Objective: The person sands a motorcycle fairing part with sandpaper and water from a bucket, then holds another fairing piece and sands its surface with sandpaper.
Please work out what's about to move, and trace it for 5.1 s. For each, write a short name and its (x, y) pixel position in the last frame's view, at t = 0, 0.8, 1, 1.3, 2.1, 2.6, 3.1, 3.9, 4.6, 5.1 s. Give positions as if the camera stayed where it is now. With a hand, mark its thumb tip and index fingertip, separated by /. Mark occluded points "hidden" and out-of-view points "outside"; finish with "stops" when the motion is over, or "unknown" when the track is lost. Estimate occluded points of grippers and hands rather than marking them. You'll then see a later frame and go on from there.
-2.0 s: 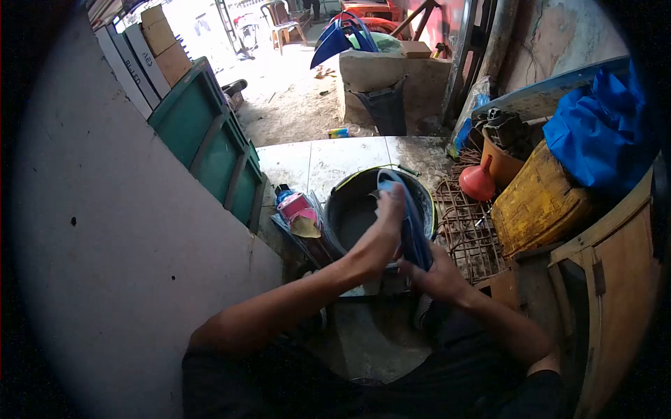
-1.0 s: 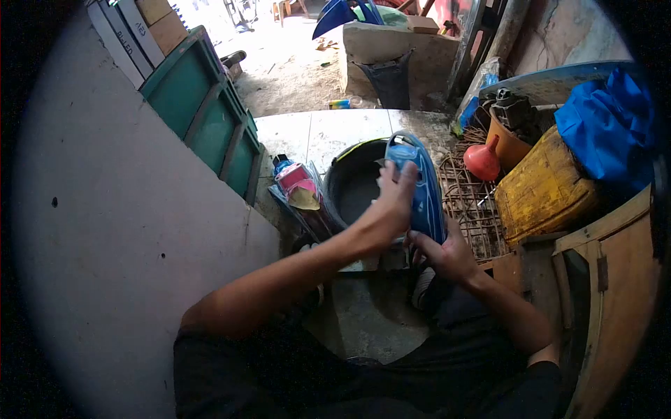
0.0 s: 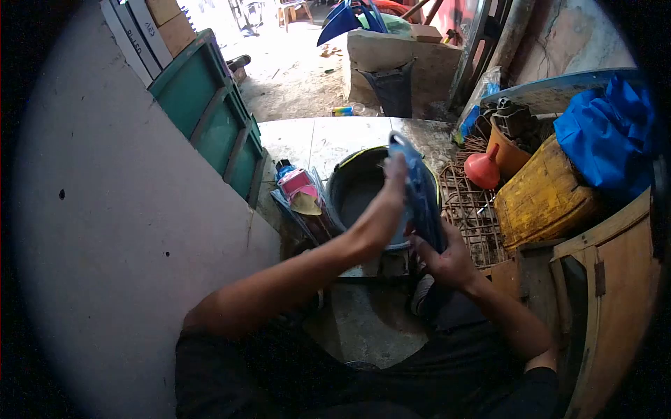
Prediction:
blue plastic motorcycle fairing part: (417, 191) (416, 194) (414, 202) (417, 186) (410, 202) (411, 200) (423, 204) (408, 209) (416, 202) (404, 206)
small gray piece of sandpaper: (394, 162) (396, 157) (391, 162) (396, 177) hidden hidden (404, 168) (387, 173) hidden hidden
left hand: (390, 154)/(416, 175) (396, 157)/(413, 173) (395, 156)/(414, 172) (442, 192)/(394, 172) (428, 187)/(389, 167) (424, 184)/(390, 173) (428, 177)/(403, 165) (391, 169)/(392, 176) (412, 187)/(389, 182) (382, 169)/(397, 192)
right hand: (412, 243)/(407, 230) (408, 245)/(405, 233) (408, 244)/(406, 232) (411, 242)/(410, 228) (401, 251)/(404, 237) (401, 256)/(402, 241) (408, 244)/(410, 232) (397, 255)/(397, 241) (401, 249)/(401, 237) (398, 252)/(396, 247)

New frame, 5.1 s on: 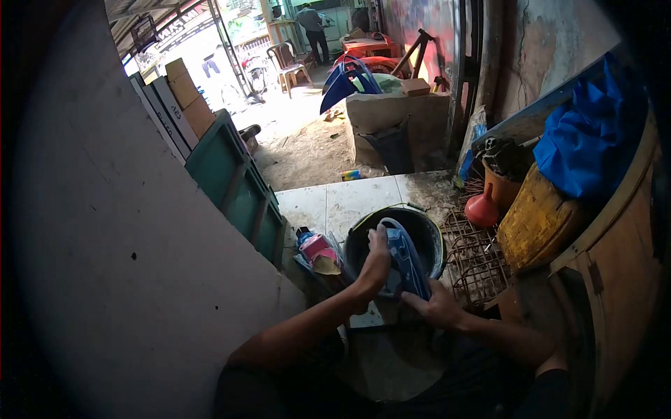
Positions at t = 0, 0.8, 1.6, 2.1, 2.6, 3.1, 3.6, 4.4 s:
blue plastic motorcycle fairing part: (405, 259) (420, 248) (416, 244) (406, 263) (412, 260) (411, 265) (401, 267) (404, 267)
small gray piece of sandpaper: hidden hidden hidden (392, 224) (406, 234) (404, 227) (390, 229) (398, 227)
left hand: (385, 231)/(401, 247) (399, 241)/(393, 237) (377, 240)/(392, 241) (400, 241)/(398, 224) (414, 255)/(412, 233) (410, 253)/(411, 229) (389, 239)/(390, 226) (397, 239)/(404, 230)
right hand: (403, 295)/(402, 292) (432, 259)/(415, 277) (432, 261)/(410, 276) (423, 261)/(398, 282) (427, 258)/(404, 267) (429, 260)/(405, 267) (430, 260)/(397, 276) (435, 256)/(398, 276)

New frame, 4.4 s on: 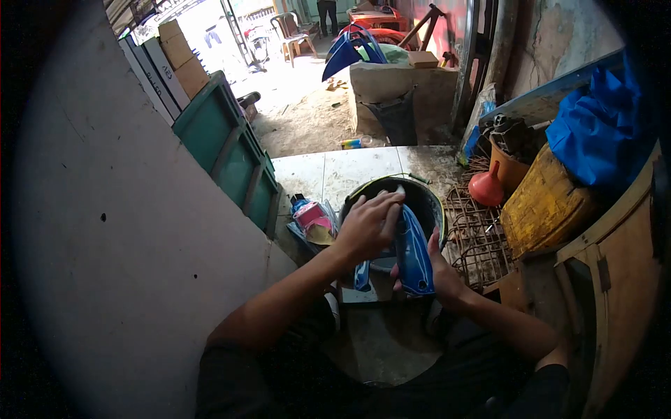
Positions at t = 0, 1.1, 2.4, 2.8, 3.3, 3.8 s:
small gray piece of sandpaper: (398, 194) (415, 200) (432, 212) (433, 211) (434, 222) (410, 203)
left hand: (397, 206)/(405, 198) (413, 227)/(421, 203) (424, 242)/(437, 221) (421, 241)/(436, 218) (428, 261)/(447, 241) (409, 224)/(415, 205)
right hand: (439, 228)/(396, 248) (442, 227)/(402, 243) (452, 221)/(407, 234) (461, 218)/(413, 231) (458, 221)/(414, 233) (450, 223)/(401, 247)

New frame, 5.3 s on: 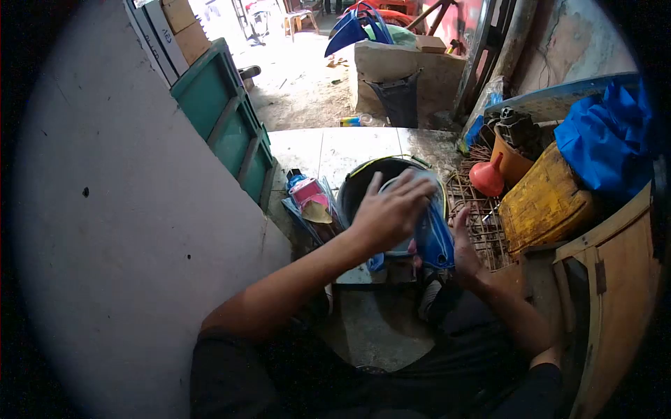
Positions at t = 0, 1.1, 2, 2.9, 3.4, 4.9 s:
small gray piece of sandpaper: (427, 181) (447, 202) (416, 177) (452, 206) (427, 175) (415, 175)
left hand: (418, 215)/(432, 183) (432, 234)/(450, 212) (415, 202)/(422, 180) (436, 247)/(458, 222) (418, 200)/(427, 180) (413, 209)/(422, 177)
right hand: (467, 205)/(413, 224) (463, 207)/(409, 228) (468, 207)/(412, 231) (469, 210)/(422, 215) (462, 211)/(415, 249) (465, 209)/(413, 221)

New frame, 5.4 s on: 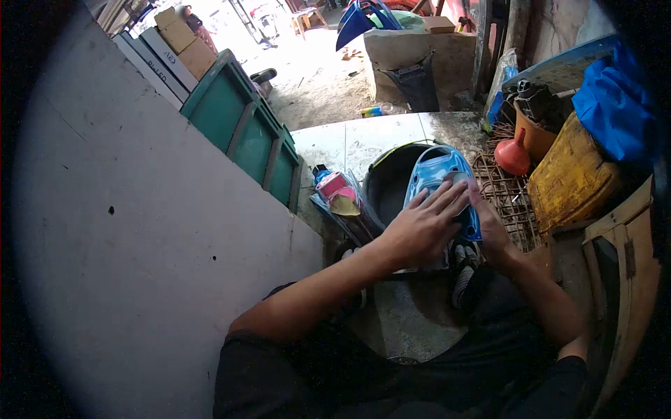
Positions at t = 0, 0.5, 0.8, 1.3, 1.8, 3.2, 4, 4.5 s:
blue plastic motorcycle fairing part: (440, 189) (427, 183) (419, 195) (405, 203) (397, 200) (427, 224) (421, 213) (422, 211)
small gray piece of sandpaper: (458, 183) (450, 192) (449, 205) (450, 217) (431, 208) (459, 193) (447, 197) (451, 184)
left hand: (453, 230)/(469, 191) (405, 169)/(374, 145) (392, 193)/(385, 192) (394, 196)/(398, 200) (382, 191)/(387, 195) (423, 216)/(427, 220) (406, 204)/(414, 211) (406, 199)/(416, 206)
right hand: (476, 182)/(448, 192) (470, 183)/(449, 195) (464, 196)/(450, 204) (453, 208)/(448, 180) (438, 249)/(433, 200) (454, 214)/(444, 187) (449, 220)/(436, 199) (458, 210)/(446, 187)

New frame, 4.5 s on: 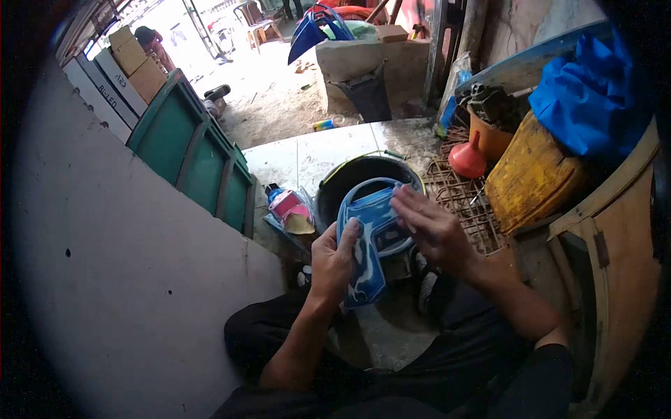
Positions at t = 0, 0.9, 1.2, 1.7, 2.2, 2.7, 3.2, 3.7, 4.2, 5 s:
blue plastic motorcycle fairing part: (370, 229) (373, 238) (375, 239) (356, 238) (355, 241) (358, 242) (361, 244) (358, 243) (363, 247) (354, 248)
small gray piece of sandpaper: (399, 199) (382, 223) (376, 232) (367, 229) hidden hidden hidden hidden hidden hidden
left hand: (353, 219)/(365, 225) (354, 226)/(365, 231) (356, 226)/(368, 232) (339, 224)/(354, 235) (343, 229)/(354, 240) (346, 231)/(358, 237) (345, 232)/(357, 241) (342, 229)/(356, 241) (347, 233)/(361, 238) (341, 232)/(353, 245)
right hand: (408, 225)/(394, 202) (399, 233)/(387, 216) (385, 253)/(372, 233) (390, 248)/(370, 220) (392, 231)/(382, 206) (393, 226)/(386, 197) (401, 232)/(393, 196) (395, 248)/(369, 217) (382, 249)/(363, 225) (399, 234)/(381, 207)

